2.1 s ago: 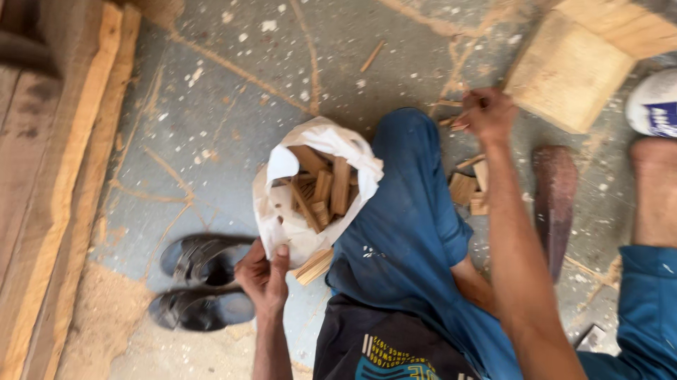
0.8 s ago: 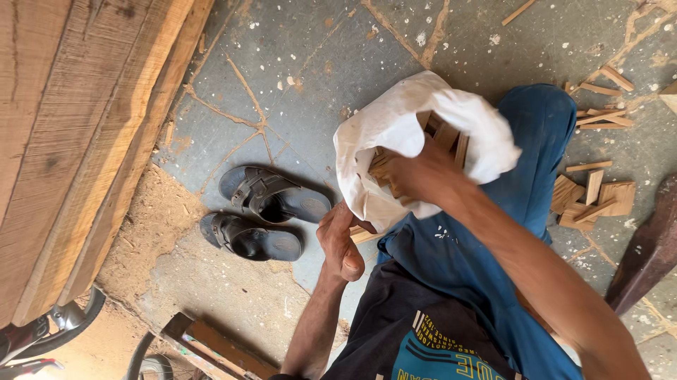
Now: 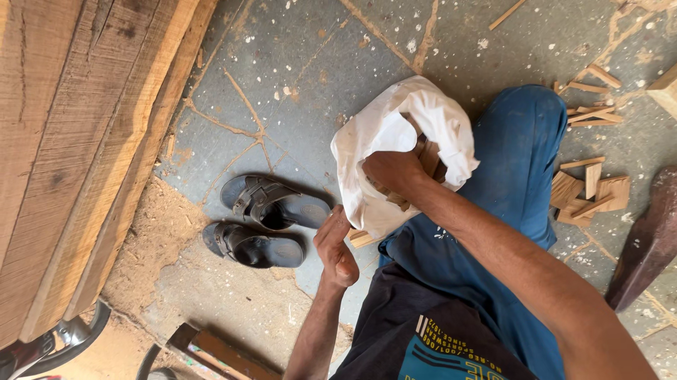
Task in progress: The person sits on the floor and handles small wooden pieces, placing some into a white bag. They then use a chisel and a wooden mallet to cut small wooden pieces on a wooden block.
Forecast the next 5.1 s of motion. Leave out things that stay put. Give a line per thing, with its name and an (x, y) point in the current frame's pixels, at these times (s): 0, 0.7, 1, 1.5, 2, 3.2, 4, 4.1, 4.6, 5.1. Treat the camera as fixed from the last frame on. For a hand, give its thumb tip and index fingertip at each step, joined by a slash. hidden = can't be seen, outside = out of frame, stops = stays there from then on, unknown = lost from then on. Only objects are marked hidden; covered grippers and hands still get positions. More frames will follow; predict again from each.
white plastic bag of wood pieces: (402, 150) (391, 152) (389, 154) (387, 155) (398, 146) (374, 104) stops
chisel with red and dark handle: hidden hidden hidden hidden hidden hidden hidden hidden (508, 365) outside
left hand: (339, 264)/(351, 202) (335, 252)/(332, 194) (339, 249)/(331, 190) (344, 250)/(337, 194) (369, 235)/(327, 183) (344, 198)/(329, 188) (346, 185)/(351, 158) (334, 187)/(339, 162) unknown
right hand: (377, 170)/(373, 165) (370, 162)/(368, 158) (363, 156)/(362, 152) (358, 164)/(358, 161) (387, 160)/(397, 148) (639, 336)/(650, 340) (532, 364)/(556, 368) outside/(544, 377) (503, 357)/(524, 369) outside

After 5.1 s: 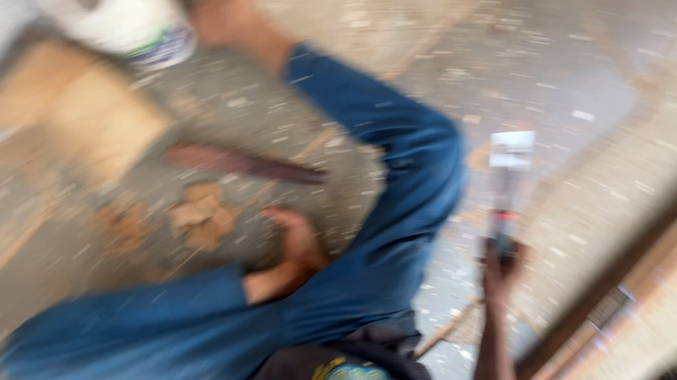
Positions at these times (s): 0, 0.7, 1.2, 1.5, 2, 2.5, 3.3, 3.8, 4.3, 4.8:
chisel with red and dark handle: (506, 206) (261, 208) (233, 258) (231, 265) (200, 300) (205, 286) (388, 135) (434, 132) (462, 156) (397, 166)
small wooden stick: hidden hidden hidden hidden hidden hidden hidden (106, 151) (78, 99) (103, 106)
left hand: (207, 358)/(178, 355) (223, 349)/(203, 344) (222, 239)/(246, 241) (215, 246)/(238, 248) (185, 289)/(206, 289) (197, 271)/(219, 275) (175, 208)/(171, 218) (137, 159)/(121, 145) (105, 112)/(86, 93) (126, 112)/(104, 95)
right hand: (491, 242)/(503, 242) (274, 233)/(279, 229) outside outside (107, 162)/(87, 113) (86, 143)/(89, 115) (379, 181)/(382, 177) (424, 172)/(425, 157) (434, 166)/(431, 143) (397, 208)/(389, 189)

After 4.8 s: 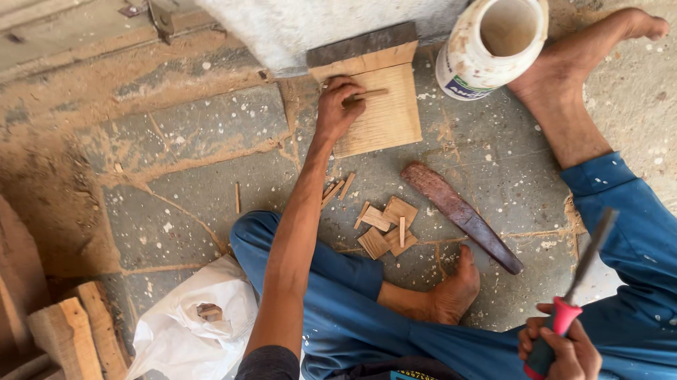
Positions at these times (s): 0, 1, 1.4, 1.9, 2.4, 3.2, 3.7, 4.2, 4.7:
chisel with red and dark handle: (571, 296) (515, 280) (527, 282) (521, 280) (514, 286) (477, 262) (469, 255) (455, 260) (458, 222)
small wooden stick: hidden (350, 114) (365, 81) (365, 81) (369, 87) stops
left hand: (367, 100)/(364, 79) (370, 115)/(372, 114) (372, 94)/(371, 95) (372, 94)/(370, 90) (365, 95)/(356, 84) (374, 115)/(373, 105) (339, 281)/(293, 258) outside/(308, 371) (384, 123)/(355, 101)
right hand: (546, 335)/(542, 309) (499, 312)/(493, 296) (507, 317)/(505, 297) (504, 316)/(502, 294) (506, 316)/(499, 292) (481, 295)/(472, 272) (470, 286)/(464, 270) (447, 290)/(462, 260) (457, 255)/(471, 237)

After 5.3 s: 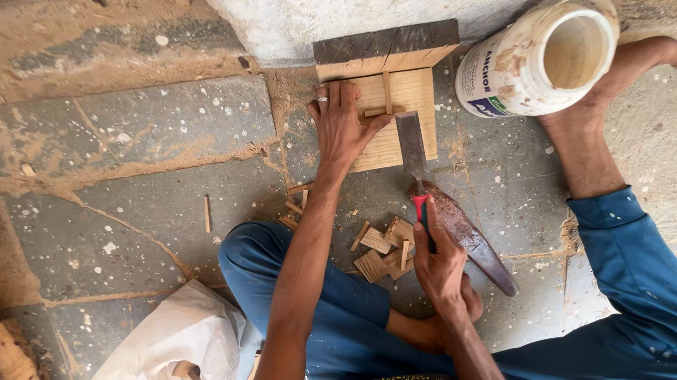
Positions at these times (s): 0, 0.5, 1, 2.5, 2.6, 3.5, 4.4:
chisel with red and dark handle: (419, 190) (411, 188) (404, 160) (436, 202) (423, 191) (398, 182) (455, 165)
left hand: (393, 121)/(356, 96) (389, 125)/(359, 95) (395, 123)/(361, 96) (386, 116)/(352, 90) (386, 115)/(347, 84) (379, 122)/(340, 78) (394, 118)/(359, 77)
right hand: (421, 226)/(434, 201) (405, 225)/(418, 197) (401, 200)/(412, 173) (436, 240)/(450, 215) (428, 227)/(441, 202) (396, 215)/(407, 189) (454, 206)/(465, 176)

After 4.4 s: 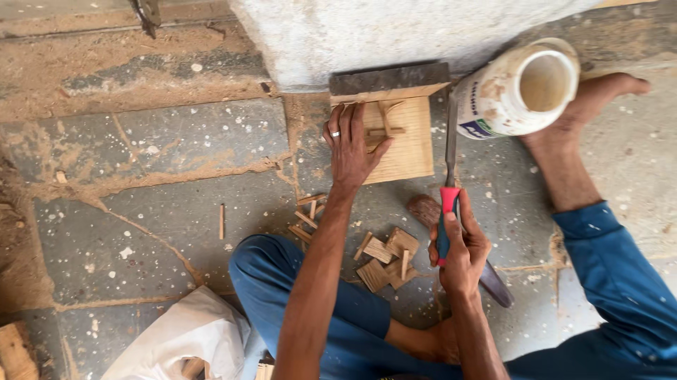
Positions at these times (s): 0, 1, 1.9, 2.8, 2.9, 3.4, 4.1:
chisel with red and dark handle: (450, 182) (404, 202) (399, 195) (426, 179) (441, 192) (480, 267) (478, 269)
small wooden stick: (384, 119) (384, 119) (384, 119) (389, 105) (390, 104) (392, 97) (405, 107)
left hand: (394, 142)/(363, 105) (380, 141)/(356, 115) (383, 140)/(356, 110) (382, 132)/(363, 108) (376, 130)/(361, 108) (390, 108)/(385, 92) (394, 108)/(401, 99)
right hand: (449, 218)/(459, 193) (406, 233)/(416, 210) (395, 224)/(404, 199) (429, 214)/(438, 190) (442, 231)/(451, 206) (482, 302)/(487, 278) (479, 299)/(485, 276)

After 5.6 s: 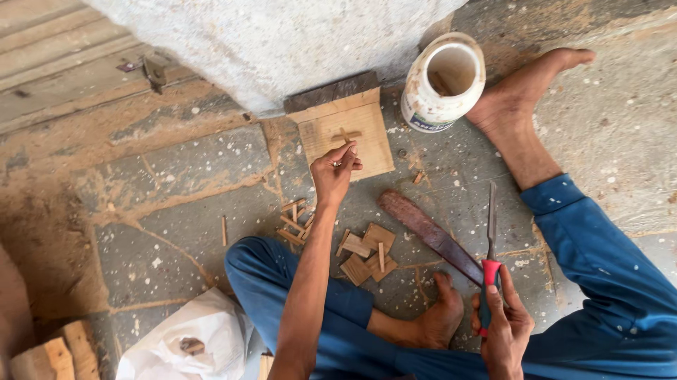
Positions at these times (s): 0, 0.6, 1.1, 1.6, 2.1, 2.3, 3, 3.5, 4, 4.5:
chisel with red and dark handle: (491, 260) (483, 260) (485, 260) (478, 259) (483, 259) (482, 260) (392, 200) (383, 195) (363, 167) (444, 221)
small wooden stick: (349, 147) (347, 119) (348, 125) (344, 127) (342, 126) (343, 127) (343, 127) (343, 127) (348, 128) (352, 129)
left hand: (355, 149)/(355, 138) (351, 127)/(348, 124) (354, 148)/(344, 134) (362, 146)/(351, 139) (357, 141)/(350, 137) (360, 144)/(343, 136) (368, 153)/(306, 137) (369, 152)/(307, 138) (369, 149)/(306, 136) (353, 140)/(361, 127)
right hand: (491, 290)/(499, 267) (486, 293)/(493, 269) (488, 291)/(496, 268) (480, 291)/(488, 268) (486, 290)/(494, 269) (485, 292)/(493, 270) (396, 232)/(403, 212) (384, 225)/(389, 201) (367, 195)/(372, 172) (446, 249)/(458, 227)

